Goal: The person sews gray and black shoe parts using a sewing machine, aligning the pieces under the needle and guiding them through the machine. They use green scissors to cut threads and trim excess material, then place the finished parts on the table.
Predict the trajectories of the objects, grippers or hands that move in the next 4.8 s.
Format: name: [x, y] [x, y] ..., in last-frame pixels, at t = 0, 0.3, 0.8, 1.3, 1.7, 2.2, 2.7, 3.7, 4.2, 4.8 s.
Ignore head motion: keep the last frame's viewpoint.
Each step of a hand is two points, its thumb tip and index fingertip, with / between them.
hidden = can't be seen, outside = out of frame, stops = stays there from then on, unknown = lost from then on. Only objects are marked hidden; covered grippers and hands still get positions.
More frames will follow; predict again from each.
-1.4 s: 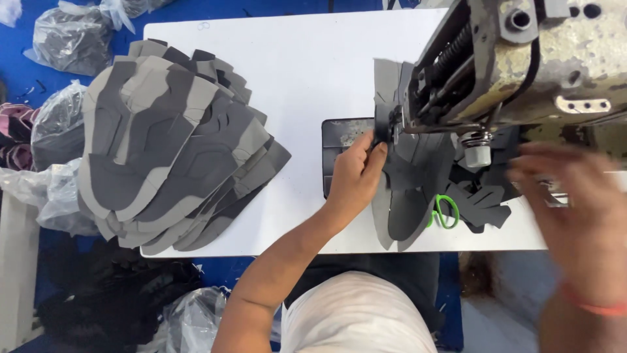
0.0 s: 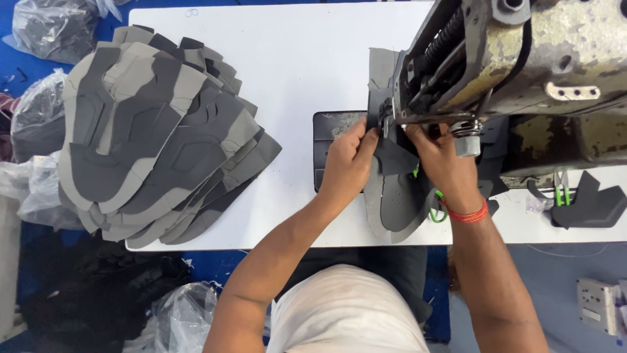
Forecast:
gray and black shoe upper: [400, 172] [394, 168] [395, 166] [390, 160] [382, 158] [382, 168] [381, 167] [378, 168] [377, 165] [380, 155]
left hand: [376, 132]/[379, 133] [378, 149]/[376, 134] [380, 150]/[364, 116] [378, 143]/[378, 103] [375, 135]/[383, 104] [385, 154]/[376, 122] [382, 152]/[379, 111] [370, 155]/[376, 109] [370, 140]/[386, 95] [372, 126]/[383, 88]
right hand: [411, 128]/[416, 124] [406, 136]/[414, 132] [407, 126]/[413, 120] [407, 122]/[407, 120] [404, 139]/[407, 128] [398, 146]/[404, 129] [397, 145]/[404, 130] [398, 130]/[404, 131] [401, 121]/[401, 115] [387, 215]/[361, 257]

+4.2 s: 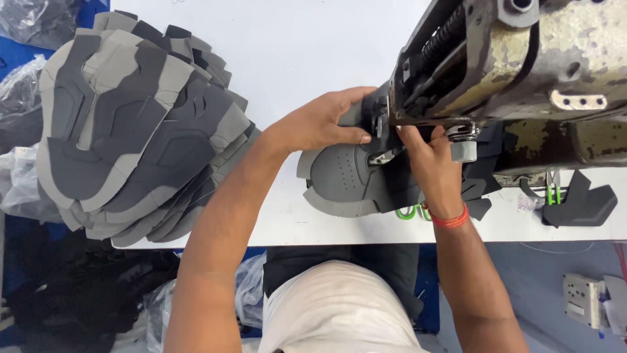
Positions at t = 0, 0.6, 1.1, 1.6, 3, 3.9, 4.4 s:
gray and black shoe upper: [377, 169] [380, 160] [390, 167] [377, 162] [374, 136] [354, 134] [342, 137]
left hand: [370, 143]/[389, 95] [372, 129]/[385, 88] [374, 125]/[391, 105] [364, 138]/[374, 111] [375, 144]/[361, 116] [373, 154]/[371, 149] [367, 162]/[367, 167]
right hand: [403, 123]/[403, 116] [387, 221]/[359, 261] [374, 191]/[356, 187] [427, 183]/[428, 185] [414, 162]/[420, 148] [418, 174]/[427, 153] [421, 162]/[425, 153]

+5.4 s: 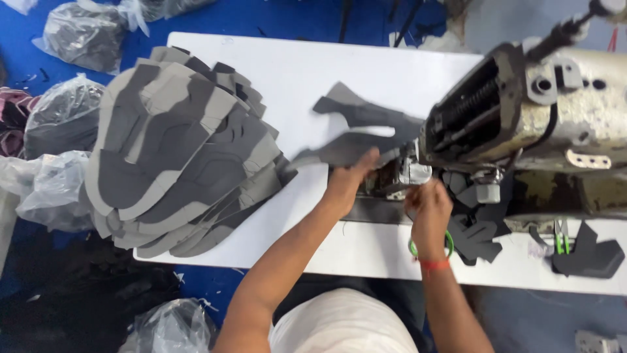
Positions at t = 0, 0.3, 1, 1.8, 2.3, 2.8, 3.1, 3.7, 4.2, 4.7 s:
gray and black shoe upper: [362, 137] [379, 137] stops
left hand: [372, 154]/[369, 148] [348, 241]/[349, 238] [340, 263]/[340, 258] [340, 264]/[336, 260] [350, 263]/[344, 258] [357, 260]/[350, 259] [364, 257]/[357, 256] [381, 258]/[370, 259] [380, 258]/[368, 259] [350, 166]/[370, 171]
right hand: [431, 180]/[416, 185] [367, 247]/[364, 247] [343, 263]/[346, 263] [342, 249]/[348, 256] [350, 251]/[355, 257] [359, 253]/[362, 255] [371, 258]/[371, 252] [509, 124]/[516, 122] [543, 148]/[552, 152] [412, 263]/[433, 234]

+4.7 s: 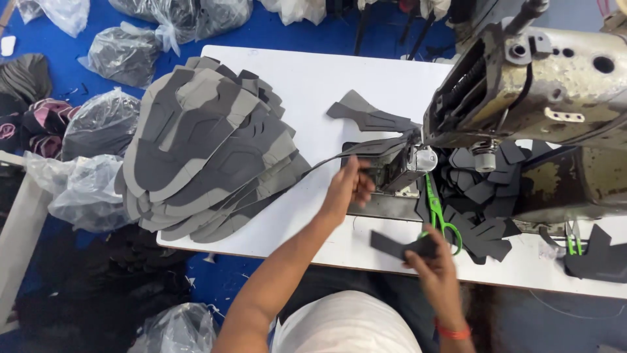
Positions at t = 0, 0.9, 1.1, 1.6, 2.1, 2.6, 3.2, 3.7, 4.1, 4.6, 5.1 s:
gray and black shoe upper: [188, 135] [196, 140] [190, 139] [186, 132] [175, 131] [166, 142] [279, 188] [414, 223] [392, 238] [388, 236] [389, 232]
small black angled overlay piece: [404, 249] [370, 242] [368, 240] [366, 234] [366, 230] [367, 228] [330, 269] [414, 258] [490, 248] [368, 229] [368, 222]
left hand: [352, 161]/[371, 167] [178, 141]/[150, 134] [193, 155]/[158, 147] [188, 148]/[143, 143] [176, 157]/[110, 139] [146, 128]/[135, 129] [238, 218]/[234, 196] [368, 254]/[372, 239] [365, 242]/[368, 224] [357, 233]/[359, 243] [369, 245]/[368, 231]
right hand: [413, 253]/[431, 225] [378, 241]/[378, 232] [378, 241]/[377, 232] [386, 241]/[377, 229] [385, 239]/[376, 231] [386, 238]/[377, 233] [343, 287]/[334, 270] [441, 254]/[440, 243] [498, 252]/[497, 241] [382, 259]/[381, 240] [378, 258]/[377, 238]

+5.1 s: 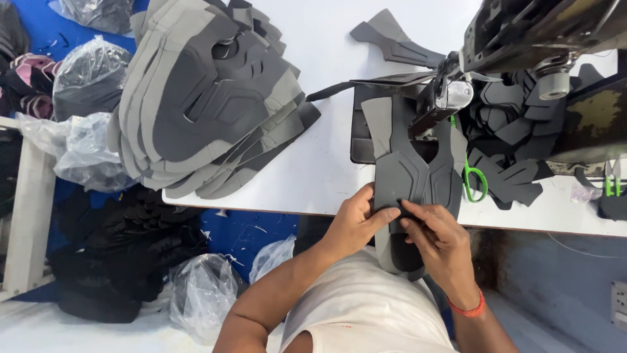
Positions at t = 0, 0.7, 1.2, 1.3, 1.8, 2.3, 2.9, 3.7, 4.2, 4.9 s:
gray and black shoe upper: [415, 191] [413, 195] [412, 195] [412, 195] [414, 197] [426, 196] [446, 189] [449, 188] [447, 185] [425, 196]
small black angled overlay piece: [394, 184] [377, 189] [376, 192] [377, 192] [380, 193] [378, 191] [390, 177] [392, 173] [394, 174] [401, 195]
left hand: [396, 210]/[393, 193] [379, 213]/[379, 194] [383, 215]/[381, 196] [383, 217]/[383, 198] [385, 220]/[385, 204] [404, 225]/[402, 217] [416, 208]/[409, 198] [415, 204]/[410, 192] [411, 206]/[405, 186] [414, 223]/[402, 189]
right hand: [405, 224]/[404, 203] [423, 218]/[415, 191] [409, 226]/[415, 199] [410, 226]/[418, 200] [413, 230]/[421, 203] [460, 219]/[500, 196] [473, 220]/[490, 197] [471, 220]/[495, 198] [494, 211]/[522, 187] [430, 229]/[435, 215]

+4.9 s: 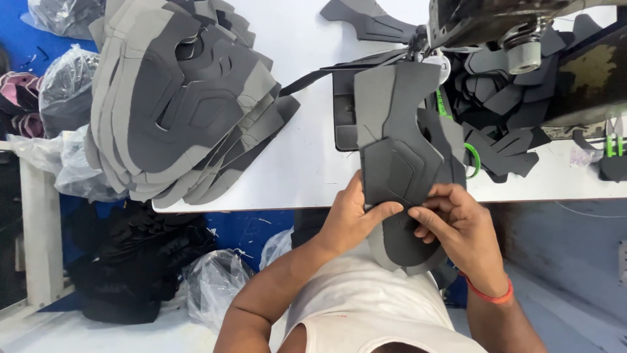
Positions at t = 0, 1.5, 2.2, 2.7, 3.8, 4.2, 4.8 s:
gray and black shoe upper: [409, 175] [426, 175] [424, 175] [424, 162] [425, 129] [421, 123] [427, 94]
small black angled overlay piece: [384, 176] [402, 176] [399, 179] [401, 164] [403, 117] [397, 106] [402, 77]
left hand: [399, 205]/[385, 170] [406, 168]/[383, 173] [395, 153]/[383, 167] [399, 136]/[385, 151] [398, 77]/[387, 94] [402, 103]/[374, 65] [401, 93]/[375, 54]
right hand: [417, 209]/[423, 194] [431, 212]/[440, 201] [429, 214]/[438, 203] [433, 204]/[442, 193] [436, 151]/[448, 136] [432, 141]/[446, 125] [435, 101]/[450, 84]

